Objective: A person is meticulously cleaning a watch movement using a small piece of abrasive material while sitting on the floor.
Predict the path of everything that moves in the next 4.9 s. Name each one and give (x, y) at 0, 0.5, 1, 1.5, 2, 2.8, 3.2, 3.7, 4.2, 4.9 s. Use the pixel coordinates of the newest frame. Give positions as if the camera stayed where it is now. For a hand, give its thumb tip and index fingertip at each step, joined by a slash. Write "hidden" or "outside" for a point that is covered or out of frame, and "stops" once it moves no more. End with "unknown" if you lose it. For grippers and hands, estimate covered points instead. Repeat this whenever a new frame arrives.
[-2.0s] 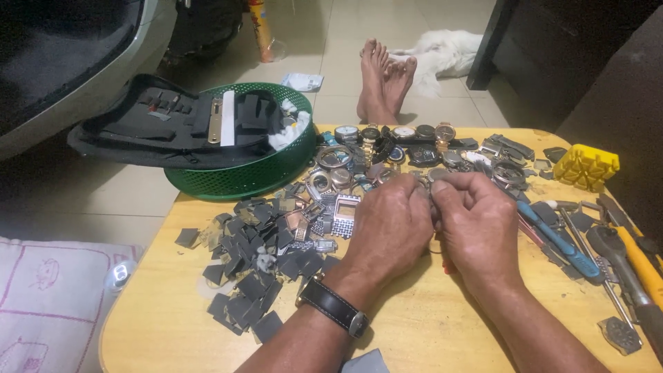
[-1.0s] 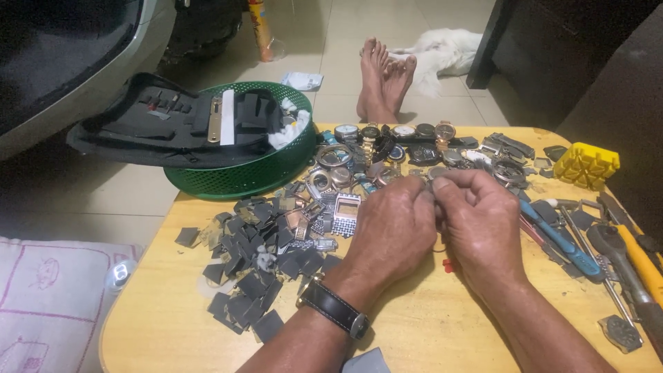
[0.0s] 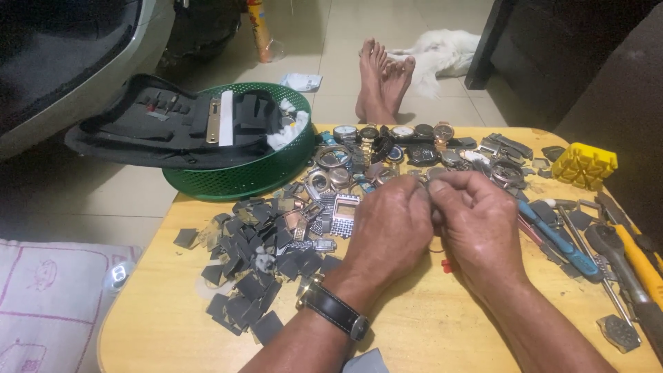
small metal watch case: (424, 181) (430, 187) (424, 185) (435, 190) (438, 192) (432, 190) (430, 191) (427, 191) (428, 190) (435, 191)
right hand: (439, 186)/(438, 177) (438, 181)/(438, 174) (435, 183)/(436, 177) (445, 179)/(443, 176) (449, 182)/(445, 178) (444, 177)/(444, 173) (435, 181)/(432, 175) (433, 181)/(423, 181) (436, 180)/(429, 191) (443, 175)/(441, 173)

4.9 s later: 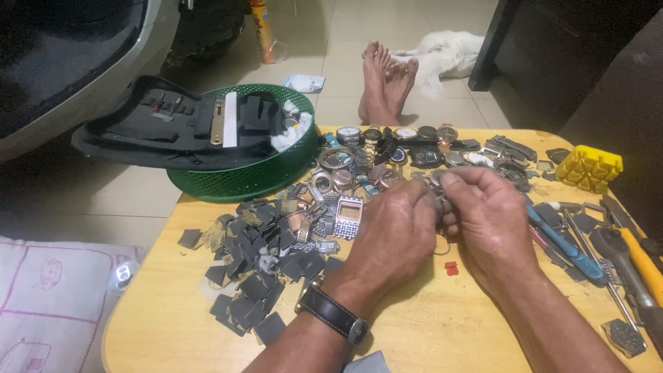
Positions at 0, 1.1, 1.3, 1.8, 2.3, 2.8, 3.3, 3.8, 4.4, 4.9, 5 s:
left hand: (420, 196)/(437, 210) (430, 199)/(440, 214) (423, 196)/(437, 201) (424, 198)/(438, 206) (423, 201)/(436, 204) (422, 198)/(436, 203) (420, 197)/(435, 204) (419, 196)/(434, 204) (420, 195)/(436, 205) (412, 193)/(430, 199) (413, 193)/(429, 199)
right hand: (445, 177)/(444, 175) (448, 184)/(446, 186) (446, 182)/(447, 184) (446, 182)/(448, 182) (446, 186)/(446, 185) (445, 186)/(450, 184) (440, 191)/(445, 187) (440, 191)/(443, 180) (445, 186)/(438, 177) (441, 182)/(441, 171) (437, 187)/(438, 175)

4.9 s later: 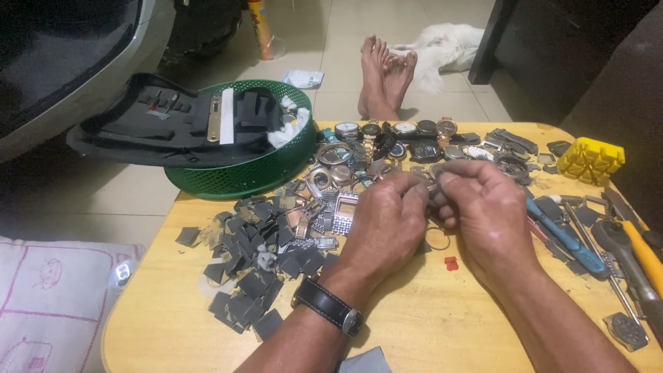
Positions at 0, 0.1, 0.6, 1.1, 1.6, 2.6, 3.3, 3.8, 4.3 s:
left hand: (412, 187)/(430, 193) (413, 186)/(430, 192) (411, 185)/(428, 184) (417, 187)/(432, 194) (423, 190)/(435, 204) (415, 171)/(432, 182) (421, 188)/(439, 204) (426, 191)/(440, 211) (434, 198)/(443, 204)
right hand: (442, 175)/(442, 164) (438, 180)/(439, 168) (446, 176)/(452, 163) (454, 175)/(459, 164) (448, 182)/(447, 166) (460, 173)/(455, 160) (448, 180)/(444, 170) stops

